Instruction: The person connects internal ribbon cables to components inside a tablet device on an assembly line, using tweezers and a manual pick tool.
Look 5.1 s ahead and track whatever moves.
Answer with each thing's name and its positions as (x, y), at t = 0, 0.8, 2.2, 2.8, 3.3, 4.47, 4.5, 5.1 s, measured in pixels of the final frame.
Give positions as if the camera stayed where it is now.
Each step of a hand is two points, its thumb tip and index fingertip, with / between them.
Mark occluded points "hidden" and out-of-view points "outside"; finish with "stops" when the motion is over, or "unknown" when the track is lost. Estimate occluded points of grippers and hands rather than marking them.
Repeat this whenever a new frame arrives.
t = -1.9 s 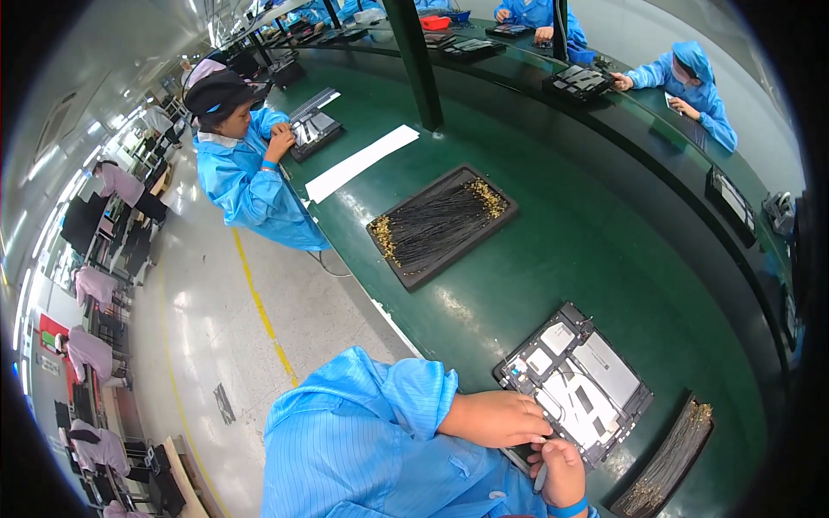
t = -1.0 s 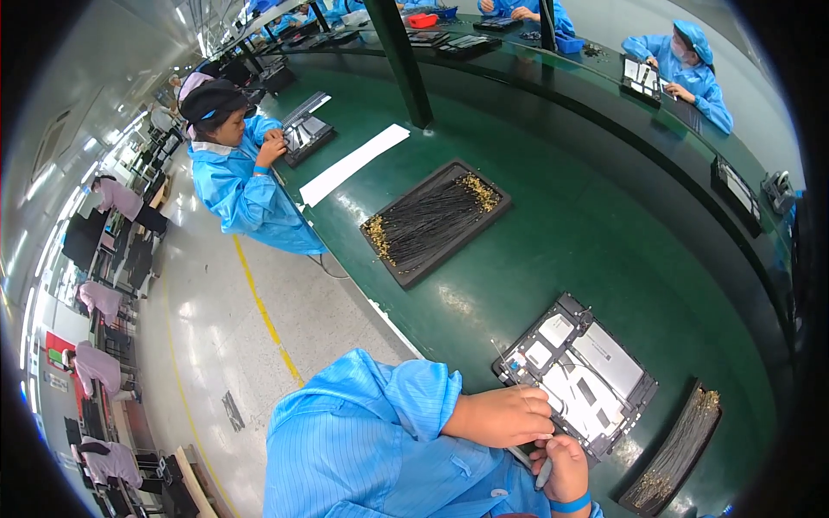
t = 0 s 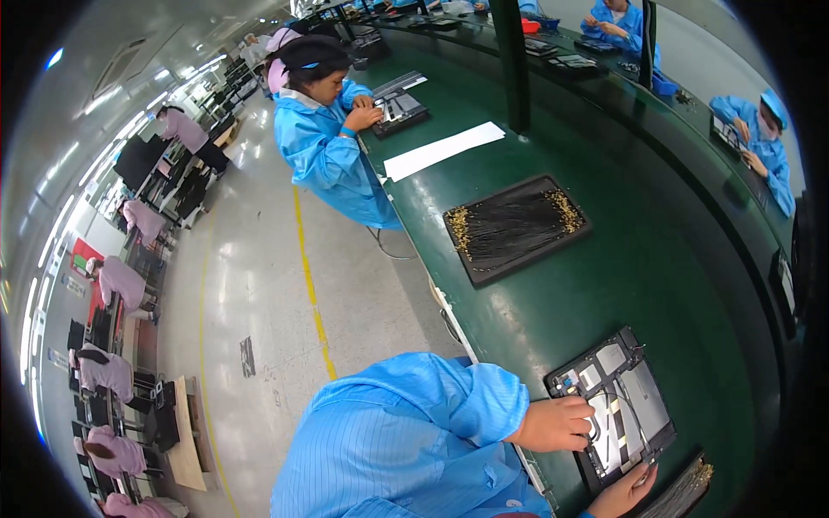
open tablet on black foam tray: (611, 408) (616, 396) hidden (613, 390) (603, 372) (603, 367) stops
white-handled pick tool: (646, 470) (652, 478) (622, 467) (623, 463) (624, 452) (619, 469) (617, 464) (611, 462)
left hand: (571, 446)/(582, 441) (587, 438)/(598, 435) unknown
right hand: (646, 464)/(653, 463) (657, 466)/(663, 464) (634, 470)/(641, 464) (634, 466)/(641, 463) (630, 448)/(627, 445) (625, 464)/(631, 459) (624, 460)/(630, 456) (615, 457)/(619, 453)

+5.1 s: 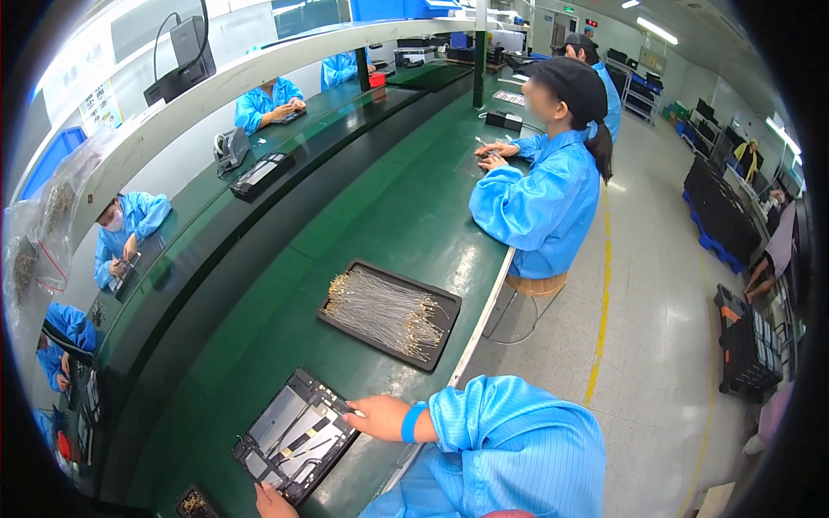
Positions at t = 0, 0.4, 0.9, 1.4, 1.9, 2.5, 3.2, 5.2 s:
open tablet on black foam tray: (297, 435) (302, 435) (318, 446) (264, 401) (190, 382) stops
white-handled pick tool: (359, 413) (362, 404) (393, 429) (317, 390) (282, 397) (345, 452) stops
left hand: (269, 486)/(265, 484) (267, 488)/(264, 486) (260, 490)/(277, 500) (261, 490)/(267, 492) (264, 490)/(267, 493) (263, 483)/(265, 486) stops
right hand: (348, 419)/(351, 406) (345, 411)/(353, 408) (348, 423)/(359, 435) (287, 376)/(299, 393) (259, 378)/(266, 374) (317, 439)/(317, 436) stops

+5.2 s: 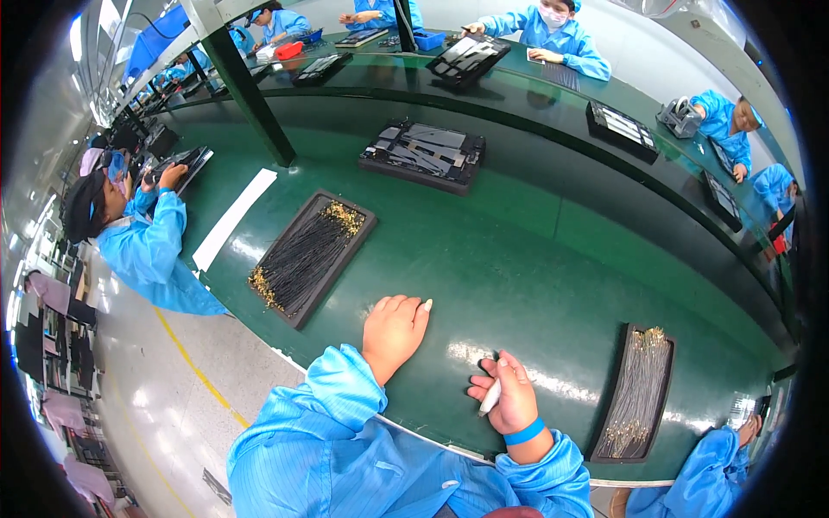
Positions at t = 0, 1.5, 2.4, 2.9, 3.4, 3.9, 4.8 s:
white-handled pick tool: (492, 394) hidden (491, 393) (491, 392) (490, 392) (489, 391) (474, 387)

